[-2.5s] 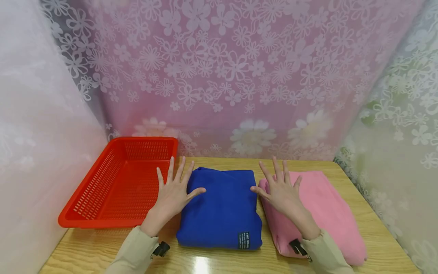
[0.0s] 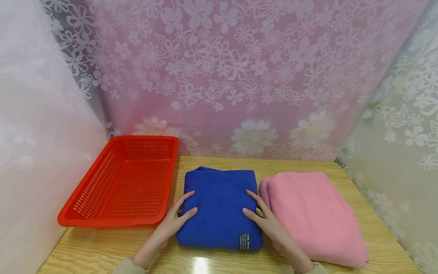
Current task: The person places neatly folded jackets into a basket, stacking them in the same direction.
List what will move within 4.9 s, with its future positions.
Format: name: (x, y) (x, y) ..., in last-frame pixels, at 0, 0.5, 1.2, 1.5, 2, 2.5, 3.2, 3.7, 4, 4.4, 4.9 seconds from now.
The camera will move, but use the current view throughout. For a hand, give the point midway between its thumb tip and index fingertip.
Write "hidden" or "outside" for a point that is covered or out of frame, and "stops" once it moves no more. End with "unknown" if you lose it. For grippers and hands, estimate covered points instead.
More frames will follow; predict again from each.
folded blue jacket: (220, 208) (222, 208) (228, 198) (222, 190) (192, 175) (139, 164) (121, 172) (129, 180) (135, 184) stops
left hand: (201, 199) (203, 197) (206, 186) (200, 177) (168, 158) (115, 148) (104, 156) (120, 163) (126, 166) (124, 166) (126, 170)
right hand: (249, 198) (254, 195) (263, 184) (259, 177) (230, 162) (181, 156) (155, 167) (158, 176) (160, 179) (160, 176) (166, 179)

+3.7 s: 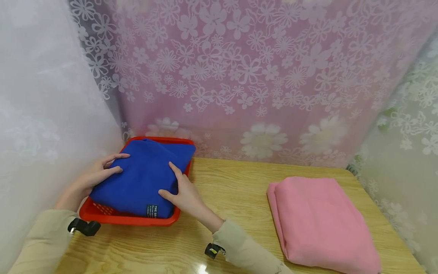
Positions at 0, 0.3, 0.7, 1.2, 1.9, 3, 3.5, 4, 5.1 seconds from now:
folded blue jacket: (142, 177) (147, 182) stops
left hand: (134, 161) (139, 164) (137, 164) (139, 169) (145, 178) (200, 167) (247, 172) (274, 185) (305, 210)
right hand: (169, 175) (171, 178) (171, 175) (176, 178) (180, 180) (226, 172) (284, 173) (337, 192) (342, 206)

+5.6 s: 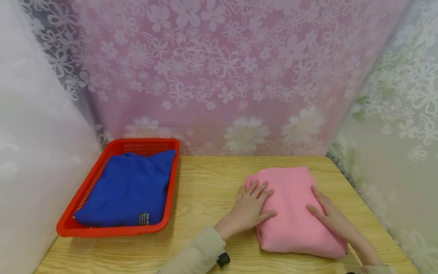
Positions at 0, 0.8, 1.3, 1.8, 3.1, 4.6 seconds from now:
folded pink jacket: (292, 209) (275, 209) (266, 208) (256, 208) (234, 207) (235, 207)
left hand: (279, 199) (262, 197) (252, 197) (244, 196) (222, 193) (209, 190)
right hand: (313, 194) (297, 195) (287, 194) (279, 193) (256, 192) (268, 196)

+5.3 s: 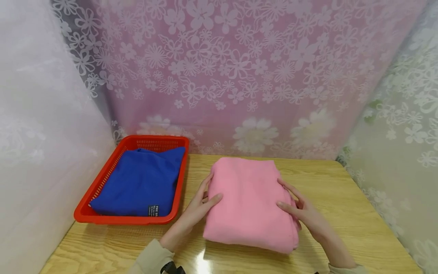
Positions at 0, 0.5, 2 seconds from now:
folded pink jacket: (249, 202) (251, 191) (126, 165)
left hand: (222, 183) (221, 172) (99, 151)
right hand: (283, 190) (287, 179) (164, 158)

